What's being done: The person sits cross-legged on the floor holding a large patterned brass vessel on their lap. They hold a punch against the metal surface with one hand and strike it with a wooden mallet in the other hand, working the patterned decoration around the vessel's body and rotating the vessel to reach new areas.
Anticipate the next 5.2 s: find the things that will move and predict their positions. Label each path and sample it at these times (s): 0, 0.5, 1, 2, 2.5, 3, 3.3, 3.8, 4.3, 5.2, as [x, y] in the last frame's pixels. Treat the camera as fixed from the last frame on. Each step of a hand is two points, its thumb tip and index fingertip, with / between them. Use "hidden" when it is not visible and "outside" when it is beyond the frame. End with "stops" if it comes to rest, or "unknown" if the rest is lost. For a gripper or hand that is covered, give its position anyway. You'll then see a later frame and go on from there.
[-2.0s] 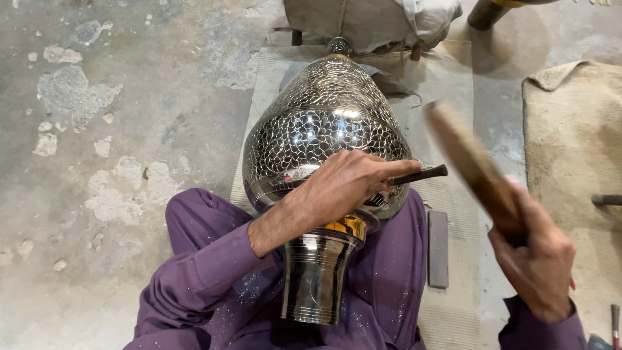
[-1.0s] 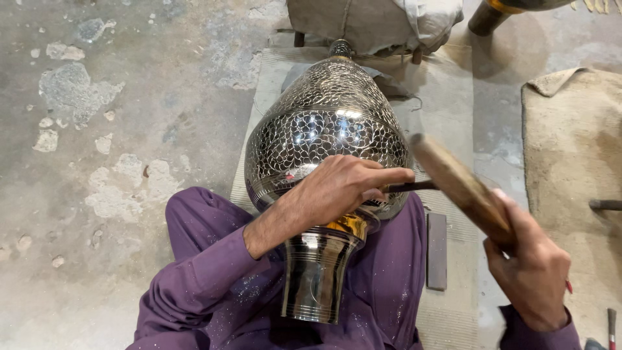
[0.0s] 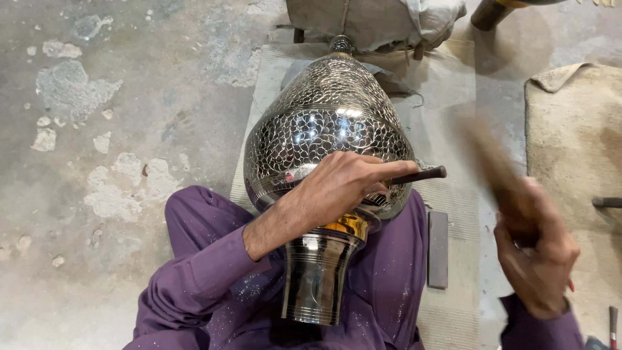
wooden mallet stick: [498, 177] [479, 174] [473, 183] [555, 159] [561, 157] [563, 172] [490, 169] [526, 175] [513, 171] [493, 165]
dark metal punch: [415, 176] [409, 177] [405, 180] [413, 175] [406, 175] [399, 180] [404, 166] [406, 172] [400, 173] [403, 165]
left hand: [387, 189]/[413, 167] [383, 193]/[409, 169] [379, 195]/[404, 172] [381, 190]/[409, 168] [378, 193]/[403, 165] [375, 197]/[398, 169] [379, 186]/[405, 159] [377, 188]/[404, 163] [375, 191]/[399, 162] [378, 187]/[403, 157]
right hand: [494, 220]/[521, 191] [496, 216]/[517, 193] [498, 218]/[518, 202] [496, 213]/[524, 191] [495, 207]/[527, 183] [492, 212]/[517, 193] [510, 217]/[531, 177] [512, 205]/[537, 176] [503, 200]/[531, 170] [510, 211]/[532, 177]

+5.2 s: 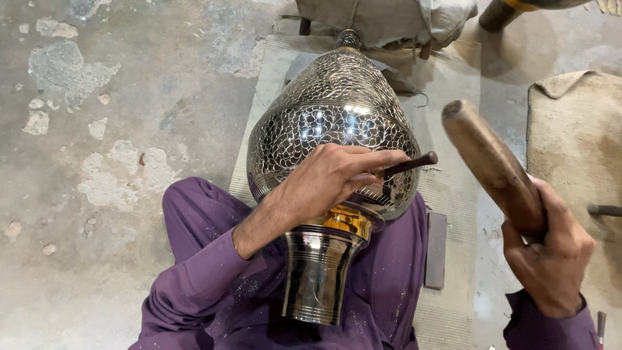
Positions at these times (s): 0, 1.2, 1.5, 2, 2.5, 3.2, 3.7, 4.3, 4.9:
wooden mallet stick: [496, 169] [475, 157] [521, 170] [492, 167] [494, 171] [582, 115] [580, 149] [584, 137] [525, 148]
dark metal punch: [407, 165] [398, 170] [392, 170] [395, 160] [402, 164] [387, 167] [386, 166] [399, 162] [389, 160]
left hand: [381, 186]/[408, 158] [374, 183]/[399, 156] [371, 185]/[394, 157] [373, 180]/[398, 151] [376, 182]/[402, 156] [366, 183]/[386, 154] [366, 184]/[385, 153] [374, 181]/[400, 153] [370, 178]/[389, 144]
right hand: [509, 215]/[534, 183] [510, 191]/[527, 171] [514, 191]/[529, 181] [507, 207]/[531, 172] [512, 202]/[535, 177] [502, 182]/[527, 160] [501, 195]/[529, 168] [513, 194]/[561, 171] [500, 185]/[520, 161]

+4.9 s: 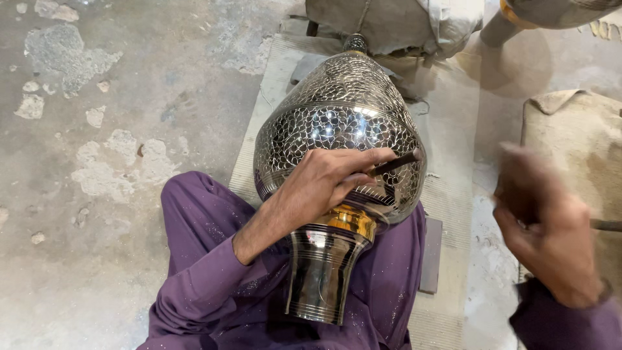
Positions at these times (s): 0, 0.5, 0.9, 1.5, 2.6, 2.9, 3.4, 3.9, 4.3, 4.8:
wooden mallet stick: [523, 160] [533, 160] [464, 146] [490, 153] [546, 133] [479, 144] [475, 149] [442, 142] [569, 122] [479, 140]
dark metal punch: [393, 164] [388, 167] [391, 159] [398, 164] [385, 168] [392, 155] [393, 161] [382, 162] [378, 166] [383, 154]
left hand: [373, 181]/[394, 149] [370, 184]/[390, 153] [374, 178]/[391, 150] [371, 178]/[398, 154] [367, 186]/[382, 153] [370, 177]/[389, 146] [369, 177]/[397, 152] [363, 181]/[379, 151] [362, 185]/[374, 154] [368, 175]/[381, 143]
right hand: [497, 195]/[518, 172] [496, 188]/[521, 156] [517, 192]/[524, 151] [519, 192]/[543, 154] [520, 192]/[535, 138] [532, 199]/[540, 146] [537, 197]/[560, 153] [521, 183]/[521, 142] [517, 181]/[537, 136] [541, 187]/[543, 137]

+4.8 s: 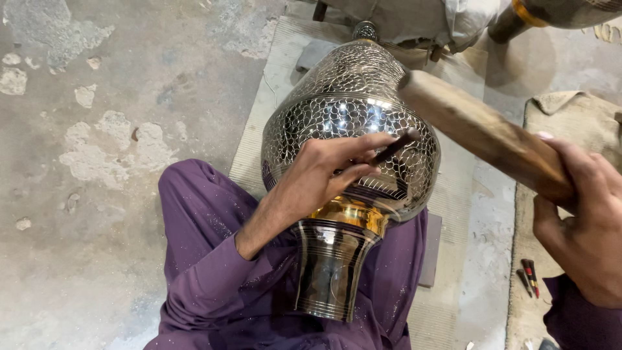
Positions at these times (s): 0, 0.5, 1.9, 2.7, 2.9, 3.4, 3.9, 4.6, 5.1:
wooden mallet stick: [488, 138] [475, 150] [492, 135] [483, 122] [450, 128] [442, 147] [516, 93] [463, 124] [449, 131]
dark metal punch: [392, 149] [399, 161] [388, 147] [395, 154] [390, 153] [377, 162] [390, 148] [391, 153] [381, 155]
left hand: [374, 170]/[390, 137] [377, 171]/[403, 146] [373, 166]/[386, 137] [373, 173]/[392, 143] [369, 173]/[386, 141] [365, 177]/[378, 146] [371, 165]/[390, 136] [372, 173]/[388, 141] [366, 174]/[380, 142]
right hand: [546, 187]/[554, 138] [552, 188]/[553, 142] [559, 191]/[561, 135] [549, 174]/[544, 129] [538, 174]/[530, 121] [534, 183]/[533, 126] [542, 168]/[577, 111] [539, 155]/[546, 112] [542, 161]/[530, 115]

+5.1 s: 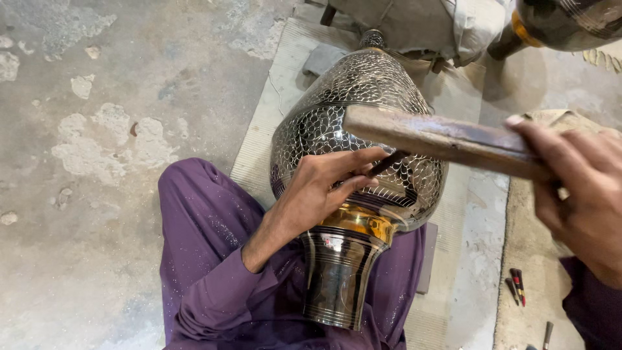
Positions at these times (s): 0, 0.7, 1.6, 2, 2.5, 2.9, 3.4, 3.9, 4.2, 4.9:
wooden mallet stick: [451, 143] [475, 132] [436, 148] [470, 115] [461, 145] [477, 126] [433, 143] [510, 110] [426, 154] [455, 129]
dark metal punch: [386, 163] [380, 154] [370, 164] [365, 162] [359, 153] [375, 157] [373, 159] [351, 163] [347, 170] [343, 164]
left hand: [370, 181]/[385, 151] [366, 177]/[378, 144] [358, 177]/[371, 148] [353, 180]/[363, 151] [353, 173]/[362, 143] [358, 177]/[373, 149] [356, 178]/[369, 146] [346, 179]/[352, 150] [344, 183]/[349, 154] [337, 182]/[343, 152]
right hand: [537, 177]/[530, 133] [547, 175]/[549, 120] [521, 182]/[525, 129] [524, 169]/[524, 118] [555, 175]/[535, 126] [526, 171]/[539, 122] [517, 170]/[522, 118] [528, 160]/[498, 116] [513, 176]/[506, 130] [522, 171]/[527, 113]

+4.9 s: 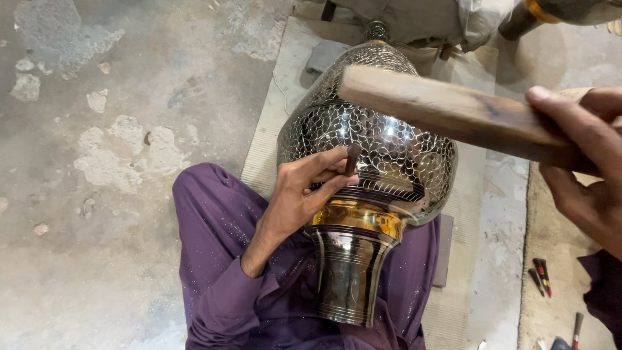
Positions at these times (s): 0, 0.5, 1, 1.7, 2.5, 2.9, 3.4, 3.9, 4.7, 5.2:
wooden mallet stick: [465, 118] [434, 162] [460, 260] [441, 216] [407, 208] [477, 206] [479, 204] [488, 207] [421, 222] [441, 215]
dark metal punch: [351, 160] [338, 169] [315, 204] [378, 215] [382, 218] [384, 224] [382, 220] [381, 220] [378, 223] [385, 222]
left hand: [345, 179]/[350, 148] [339, 177]/[339, 159] [323, 232]/[315, 189] [364, 238]/[376, 206] [359, 241]/[375, 211] [358, 241]/[380, 215] [355, 239]/[379, 212] [360, 240]/[375, 213] [361, 243]/[376, 212] [362, 244]/[381, 215]
right hand: [540, 157]/[541, 95] [524, 190]/[509, 136] [393, 264]/[406, 259] [412, 254]/[420, 253] [406, 242]/[415, 230] [423, 243]/[432, 245] [427, 239]/[435, 238] [438, 237]/[444, 231] [442, 242]/[451, 234] [447, 244]/[458, 227]

